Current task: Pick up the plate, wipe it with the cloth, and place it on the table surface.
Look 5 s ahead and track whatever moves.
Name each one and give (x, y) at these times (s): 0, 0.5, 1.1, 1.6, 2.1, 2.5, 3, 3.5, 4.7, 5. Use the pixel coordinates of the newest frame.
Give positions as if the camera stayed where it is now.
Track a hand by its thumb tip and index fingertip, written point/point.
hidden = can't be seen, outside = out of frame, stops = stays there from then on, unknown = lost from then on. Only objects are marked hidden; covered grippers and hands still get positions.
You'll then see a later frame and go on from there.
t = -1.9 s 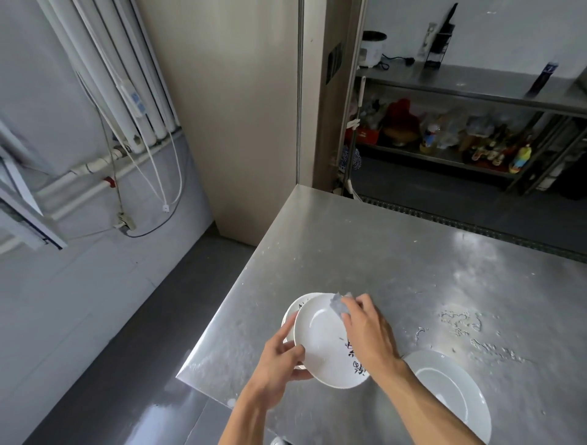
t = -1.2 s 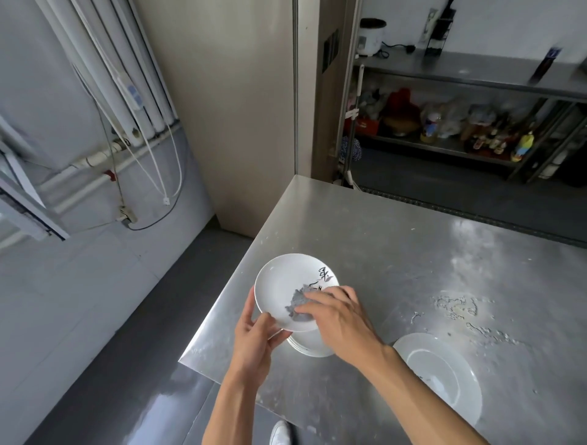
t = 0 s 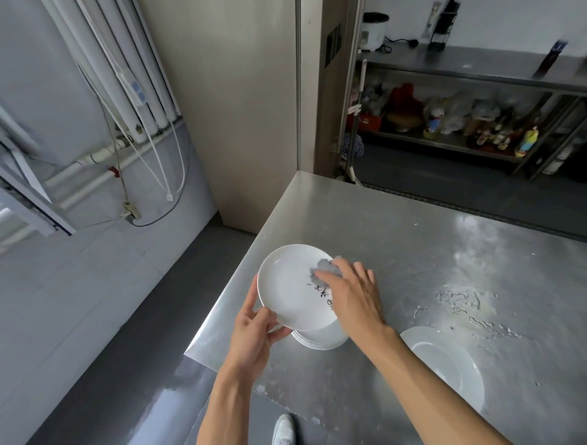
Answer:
white plate with black calligraphy: (300, 287) (308, 286) (272, 279) (295, 279) (313, 289) (312, 292) (322, 293) (303, 289) (288, 274) (289, 271)
small gray cloth: (324, 273) (284, 290) (336, 289) (338, 290) (340, 287) (349, 277) (332, 274) (310, 295) (313, 282) (307, 298)
left hand: (279, 316)/(271, 272) (288, 308)/(277, 271) (257, 304)/(247, 270) (272, 306)/(268, 278) (298, 312)/(310, 297) (303, 309)/(311, 302) (310, 304)/(308, 287) (290, 299)/(292, 285) (274, 283)/(277, 270) (274, 283)/(276, 269)
right hand: (337, 294)/(316, 274) (294, 307)/(278, 297) (340, 299)/(334, 290) (315, 301)/(326, 288) (328, 306)/(329, 295) (329, 292)/(328, 270) (331, 280)/(330, 266) (318, 304)/(306, 297) (317, 293)/(308, 281) (313, 313)/(300, 300)

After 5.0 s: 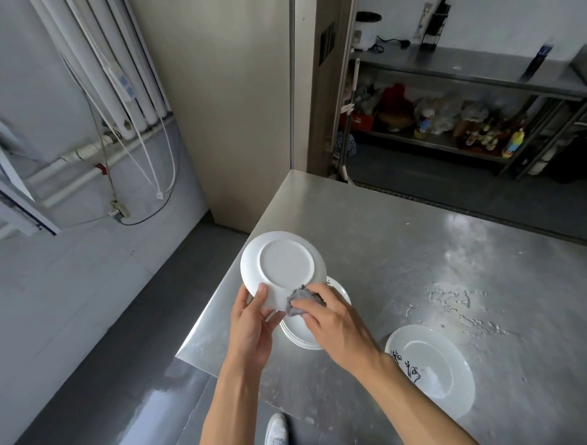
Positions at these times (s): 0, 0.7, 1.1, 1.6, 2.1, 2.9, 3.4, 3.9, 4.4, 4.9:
white plate with black calligraphy: (283, 272) (322, 292) (295, 271) (302, 272) (333, 294) (298, 284) (314, 290) (308, 285) (343, 288) (402, 327)
small gray cloth: (302, 299) (314, 253) (292, 283) (330, 276) (329, 250) (337, 272) (328, 280) (355, 306) (381, 332) (457, 380)
left hand: (268, 284)/(270, 270) (305, 288)/(312, 278) (272, 276)/(283, 269) (277, 275)/(286, 266) (313, 286)/(321, 277) (266, 286)/(276, 274) (296, 287)/(304, 280) (294, 272)/(299, 277) (311, 309)/(316, 289) (363, 335)/(376, 315)
right hand: (308, 314)/(295, 301) (323, 267)/(309, 252) (307, 295)/(284, 291) (346, 299)/(324, 283) (340, 267)/(321, 251) (351, 285)/(334, 275) (330, 284)/(323, 282) (331, 305)/(321, 287) (371, 289)/(367, 280) (448, 334)/(444, 320)

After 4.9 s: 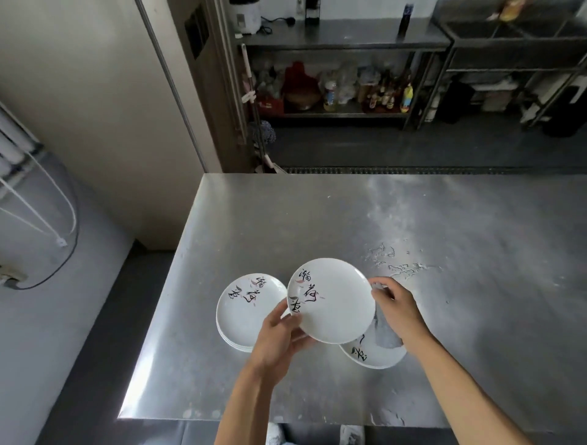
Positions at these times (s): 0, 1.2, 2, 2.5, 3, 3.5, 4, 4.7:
white plate with black calligraphy: (331, 301) (373, 330) stops
small gray cloth: (386, 330) (425, 363) (382, 321) (277, 304) (256, 308) (261, 309) stops
left hand: (299, 321)/(306, 298) (337, 337)/(334, 312) (314, 318)/(312, 306) (223, 326)/(223, 315) (223, 334)/(220, 318) (222, 329)/(221, 317) (224, 336)/(223, 317) (231, 341)/(224, 324)
right hand: (372, 292)/(365, 281) (414, 338)/(411, 329) (378, 308)/(376, 291) (282, 317)/(278, 297) (267, 320)/(261, 294) (268, 315)/(263, 299) stops

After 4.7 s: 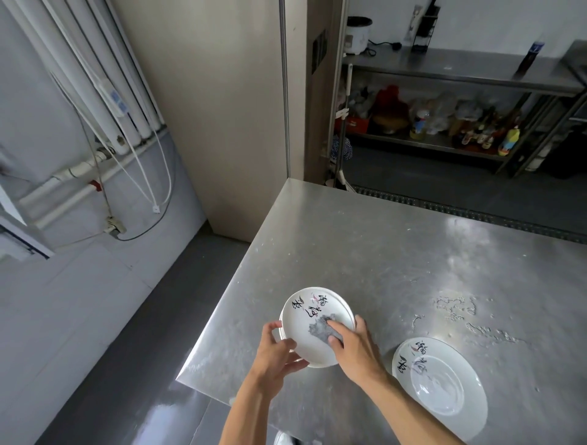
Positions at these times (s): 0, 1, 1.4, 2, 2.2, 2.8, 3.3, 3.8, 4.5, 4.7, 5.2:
white plate with black calligraphy: (318, 327) (313, 318) (319, 323) (319, 322) (316, 324) (309, 321) (323, 329) (287, 306) (319, 319) (320, 310) (291, 301)
small gray cloth: (324, 328) (316, 317) (314, 324) (317, 321) (311, 336) (302, 333) (316, 301) (276, 343) (319, 290) (284, 302) (298, 327)
left hand: (294, 349)/(289, 329) (293, 348)/(286, 325) (293, 350)/(288, 327) (292, 350)/(288, 324) (289, 352)/(285, 327) (286, 349)/(279, 325) (295, 351)/(293, 321) (266, 340)/(257, 315) (289, 339)/(291, 306) (288, 333)/(288, 305) (268, 333)/(260, 308)
right hand: (331, 336)/(329, 318) (317, 338)/(309, 322) (324, 321)/(315, 313) (324, 329)/(324, 313) (319, 321)/(313, 305) (311, 344)/(307, 323) (326, 309)/(320, 284) (301, 337)/(277, 329) (328, 302)/(316, 281) (299, 314)/(279, 299) (325, 323)/(294, 320)

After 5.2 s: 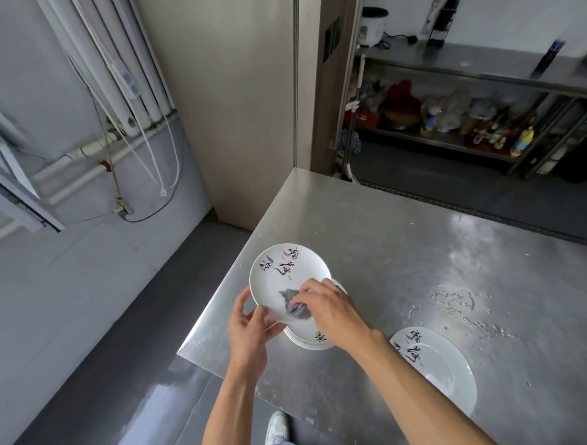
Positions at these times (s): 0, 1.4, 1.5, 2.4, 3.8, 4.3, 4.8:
white plate with black calligraphy: (291, 284) (297, 269) (298, 270) (307, 280) (300, 293) (305, 295) (292, 289)
small gray cloth: (295, 304) (321, 309) (321, 309) (321, 309) (291, 294) (305, 270) (302, 291)
left hand: (267, 312)/(260, 288) (277, 292)/(256, 272) (279, 293)/(259, 273) (290, 299)/(304, 285) (280, 304)/(281, 290) (284, 304)/(285, 289) (272, 300)/(273, 286)
right hand: (323, 306)/(293, 301) (324, 296)/(318, 283) (326, 300)/(320, 291) (324, 291)/(316, 280) (297, 302)/(289, 289) (308, 280)/(302, 265) (315, 301)/(304, 293)

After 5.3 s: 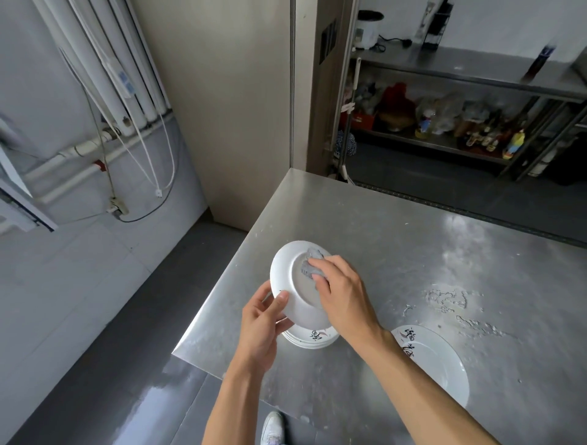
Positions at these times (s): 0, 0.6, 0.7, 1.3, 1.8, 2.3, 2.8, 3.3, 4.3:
white plate with black calligraphy: (307, 285) (280, 275) (281, 278) (313, 295) (296, 283) (275, 272) (313, 291) (303, 282) (323, 292)
small gray cloth: (313, 263) (306, 291) (313, 287) (326, 264) (279, 278) (289, 281) (338, 243) (316, 289) (359, 323)
left hand: (289, 290)/(289, 276) (259, 288)/(262, 276) (260, 290)/(263, 277) (291, 299)/(293, 283) (281, 290)/(288, 272) (253, 284)/(257, 268) (288, 292)/(292, 276) (289, 287)/(296, 275) (293, 304)/(291, 279)
right hand: (320, 277)/(310, 261) (327, 313)/(299, 297) (325, 302)/(307, 289) (339, 276)/(326, 254) (293, 292)/(273, 276) (305, 299)/(282, 285) (345, 262)/(334, 245) (317, 291)/(306, 289) (357, 292)/(371, 307)

